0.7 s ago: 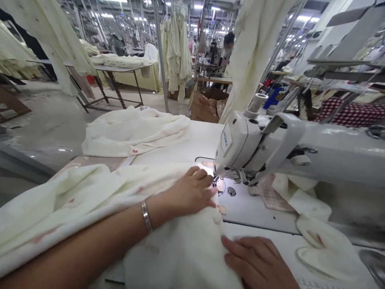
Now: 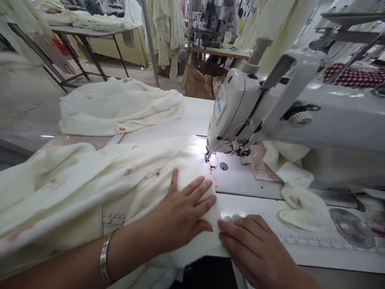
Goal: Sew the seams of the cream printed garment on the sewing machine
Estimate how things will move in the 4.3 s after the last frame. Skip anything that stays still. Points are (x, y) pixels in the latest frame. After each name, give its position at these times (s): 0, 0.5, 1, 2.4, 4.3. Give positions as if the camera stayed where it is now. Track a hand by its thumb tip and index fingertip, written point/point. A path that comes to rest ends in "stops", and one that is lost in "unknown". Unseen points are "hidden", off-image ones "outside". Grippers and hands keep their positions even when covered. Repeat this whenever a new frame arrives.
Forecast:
cream printed garment: (126, 186) (124, 184) (112, 190) (118, 178) (79, 222)
left hand: (212, 223)/(218, 200) (222, 246)/(221, 226) (237, 243)/(217, 196) (207, 214)/(212, 193) (188, 217)/(191, 195)
right hand: (232, 242)/(221, 238) (237, 230)/(222, 224) (216, 197)/(208, 201) unknown

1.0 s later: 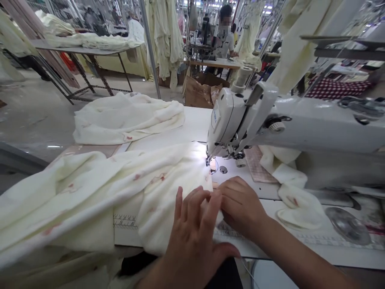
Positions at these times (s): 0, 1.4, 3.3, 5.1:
cream printed garment: (126, 191) (128, 182) (96, 222) (93, 200)
left hand: (236, 237)/(217, 194) (209, 214)/(213, 194) (192, 216)/(194, 196) (197, 167)/(195, 170)

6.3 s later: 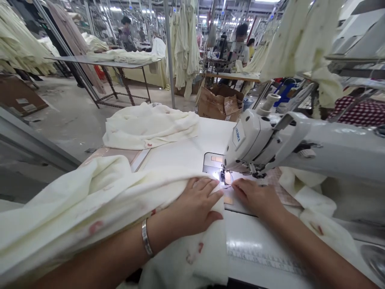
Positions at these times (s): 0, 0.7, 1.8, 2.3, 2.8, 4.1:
cream printed garment: (126, 207) (133, 199) (137, 196) (137, 191) (142, 198) (145, 188)
left hand: (222, 214)/(224, 194) (220, 182)/(219, 181) (223, 207)/(227, 188) (221, 199)/(226, 182) (218, 205)/(214, 205) (217, 194)/(220, 192)
right hand: (236, 184)/(236, 185) (225, 217)/(218, 212) (243, 178)/(246, 185) unknown

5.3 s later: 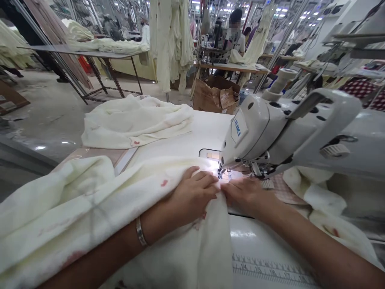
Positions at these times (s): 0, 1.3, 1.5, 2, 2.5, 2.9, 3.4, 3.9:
cream printed garment: (126, 205) (129, 189) (129, 189) (113, 212) (108, 203) (71, 213) (43, 236) outside
left hand: (214, 193)/(218, 191) (213, 174)/(214, 178) (215, 179)/(214, 182) (211, 208)/(214, 208) (213, 189)/(211, 181) (221, 189)/(207, 177) (223, 199)/(204, 184) (204, 237)/(182, 206)

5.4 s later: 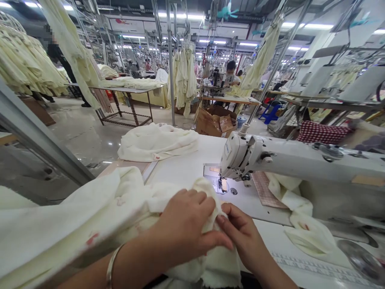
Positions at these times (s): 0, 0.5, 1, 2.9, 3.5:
cream printed garment: (120, 221) (109, 222) (104, 233) (107, 241) (107, 240)
left hand: (227, 225)/(207, 212) outside/(188, 286) (169, 250)/(164, 254) (208, 257)/(201, 278) (211, 239)/(210, 251)
right hand: (219, 216)/(221, 226) outside/(242, 287) unknown

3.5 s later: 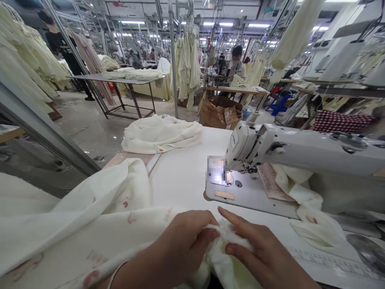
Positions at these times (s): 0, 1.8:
left hand: (215, 230)/(214, 241) (227, 233)/(216, 255)
right hand: (226, 243)/(216, 211) (242, 218)/(227, 242)

